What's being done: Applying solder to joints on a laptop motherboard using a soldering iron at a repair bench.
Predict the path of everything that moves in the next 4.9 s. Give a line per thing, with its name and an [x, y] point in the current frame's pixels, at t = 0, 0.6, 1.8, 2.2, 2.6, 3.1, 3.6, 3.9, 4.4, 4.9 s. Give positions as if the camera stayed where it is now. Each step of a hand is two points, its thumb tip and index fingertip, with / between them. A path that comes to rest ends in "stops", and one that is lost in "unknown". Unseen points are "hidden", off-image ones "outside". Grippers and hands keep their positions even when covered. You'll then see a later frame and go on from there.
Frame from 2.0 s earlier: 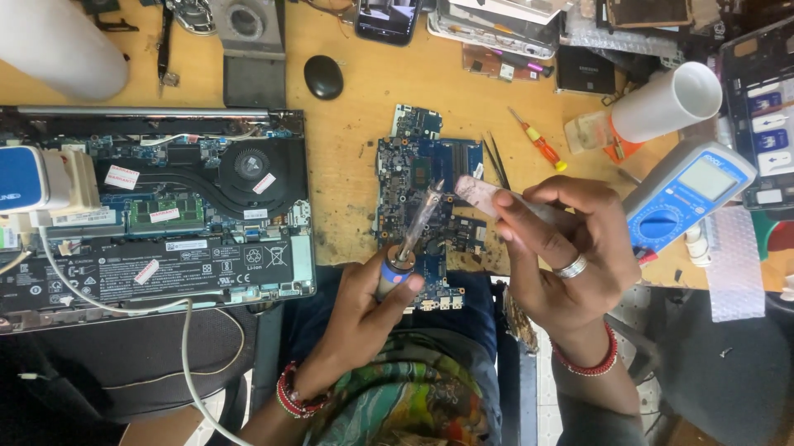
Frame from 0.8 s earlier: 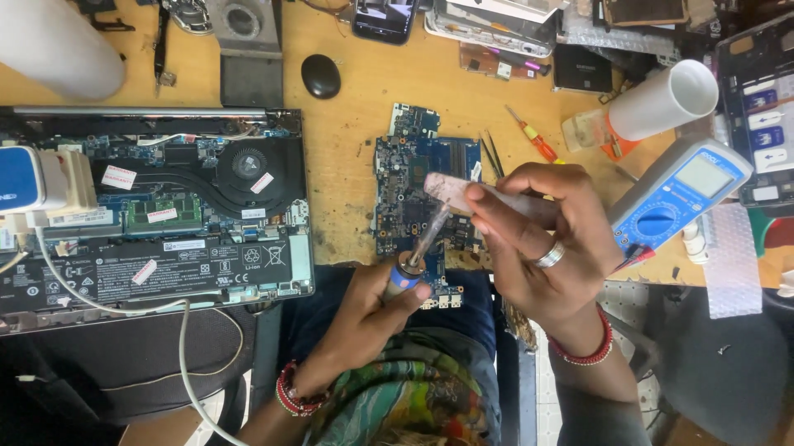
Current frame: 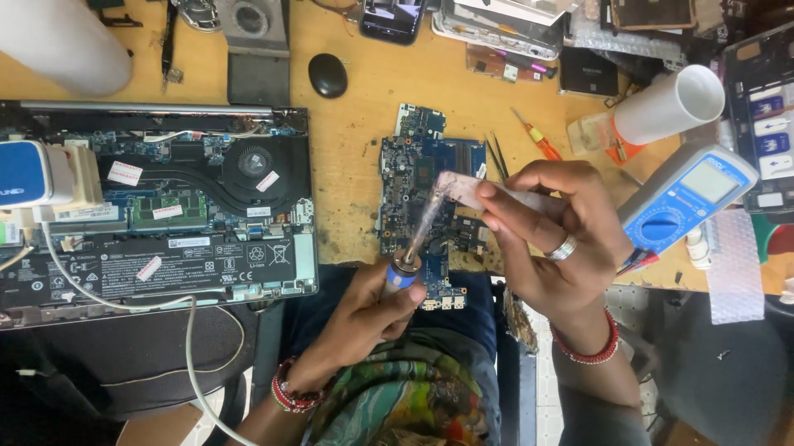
blue-handled soldering iron: [402, 271] [400, 273] [404, 275] [411, 280] [391, 254] [401, 257] [402, 255] [408, 259] [398, 256] [411, 259]
flat metal blade: [505, 199] [521, 189] [518, 199] [516, 200] [535, 194] [534, 205] [529, 208] [533, 203] [536, 207] [517, 197]
left hand: [420, 294]/[415, 300] [417, 297]/[408, 306] [417, 303]/[402, 315] [426, 306]/[410, 315] [389, 277]/[418, 278] [414, 274]/[420, 257] [414, 270]/[420, 251] [419, 276]/[426, 260] [413, 271]/[420, 261] [420, 278]/[424, 278]
right hand: [489, 205]/[493, 188] [502, 190]/[506, 177] [497, 206]/[504, 191] [497, 195]/[499, 192] [521, 190]/[525, 175] [514, 213]/[518, 195] [507, 207]/[519, 202] [511, 196]/[521, 193] [523, 209]/[531, 198] [499, 196]/[501, 185]

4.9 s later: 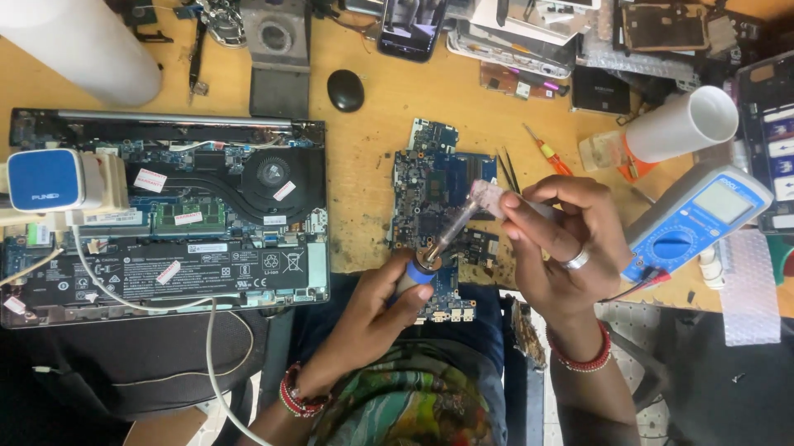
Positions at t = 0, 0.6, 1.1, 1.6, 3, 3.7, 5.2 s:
blue-handled soldering iron: [421, 269] [344, 243] [308, 241] [330, 251] [526, 179] [510, 177] [544, 204]
flat metal blade: [526, 211] [450, 174] [367, 179] [356, 184] stops
blue laptop motherboard: [433, 232] [433, 232] [433, 232] [433, 232] [433, 224] [434, 219] [436, 206]
left hand: [428, 289]/[433, 288] [364, 259]/[370, 261] [320, 260]/[346, 256] [337, 275]/[373, 272] [461, 284]/[393, 206] [471, 288]/[401, 207] [401, 249]/[400, 219]
right hand: [509, 210]/[511, 200] [452, 198]/[442, 154] [388, 198]/[374, 156] [384, 313]/[388, 306] [522, 217]/[535, 212] [515, 214]/[520, 202] [519, 227]/[551, 233]

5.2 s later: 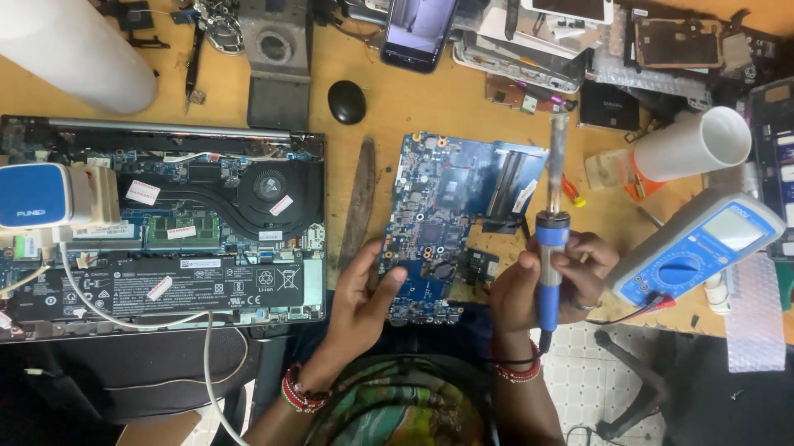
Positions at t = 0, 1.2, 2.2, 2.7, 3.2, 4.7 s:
blue-handled soldering iron: [552, 232] [500, 250] [502, 249] [499, 241] [500, 237] [495, 230]
blue laptop motherboard: [440, 225] [418, 216] [432, 224] [428, 224] [420, 229] [409, 223]
left hand: [402, 269]/[403, 238] [351, 274]/[381, 273] [361, 268]/[389, 278] [382, 260]/[384, 220] [378, 264]/[371, 225] [318, 251]/[294, 205]
right hand: [526, 255]/[558, 262] [493, 279]/[525, 270] [496, 275]/[525, 268] [494, 272]/[522, 263] [497, 264]/[523, 260] [490, 257]/[518, 247]

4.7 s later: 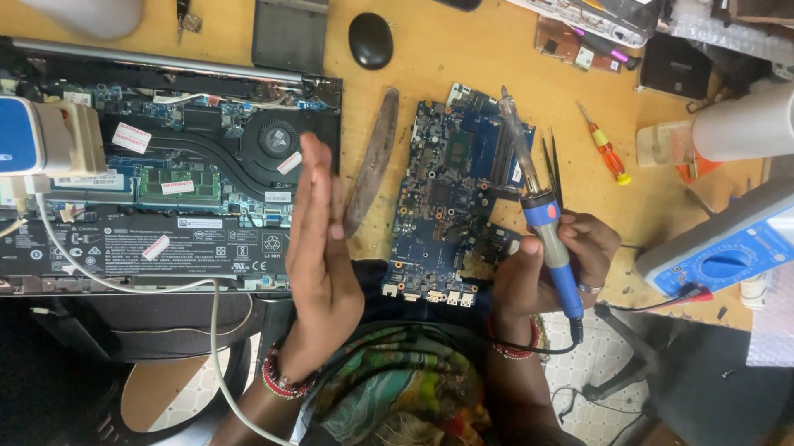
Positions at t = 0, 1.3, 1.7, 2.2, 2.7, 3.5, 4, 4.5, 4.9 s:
blue-handled soldering iron: [541, 212] [543, 211] [591, 229] [597, 230] [577, 231] [535, 251] [540, 253] [525, 249] [520, 247]
blue laptop motherboard: [447, 199] [458, 200] [465, 208] [479, 217] [464, 200] stops
left hand: [335, 221]/[315, 173] [454, 276]/[393, 190] [428, 255]/[425, 210] [426, 255]/[426, 203] [437, 270]/[416, 195] [424, 253]/[411, 189] [415, 248]/[409, 189] [410, 247]/[408, 192] [406, 245]/[407, 192]
right hand: [533, 243]/[565, 234] [535, 241]/[567, 237] [581, 262]/[610, 257] [585, 263]/[616, 258] [569, 266]/[602, 260] [524, 286]/[561, 280] [528, 291]/[567, 288] [521, 290]/[557, 287] [511, 278]/[548, 280]

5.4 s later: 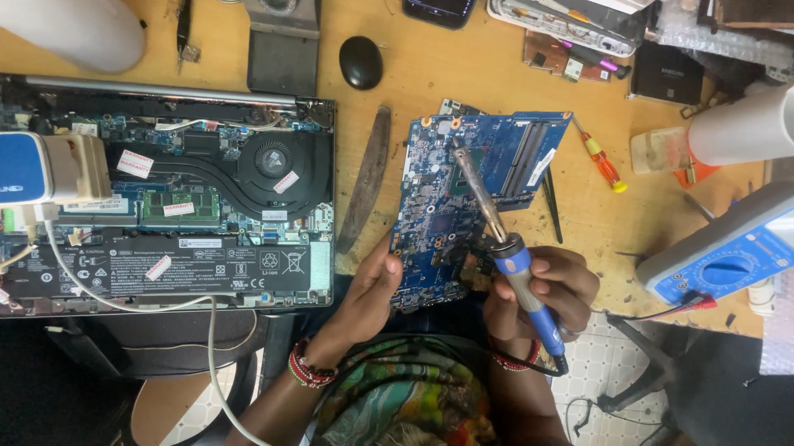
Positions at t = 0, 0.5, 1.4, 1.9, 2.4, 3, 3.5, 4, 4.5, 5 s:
right hand: [500, 287]/[536, 290] [498, 280]/[525, 284] [518, 300]/[554, 298] [515, 298]/[550, 294] [512, 294]/[547, 293] [511, 296]/[544, 294] stops

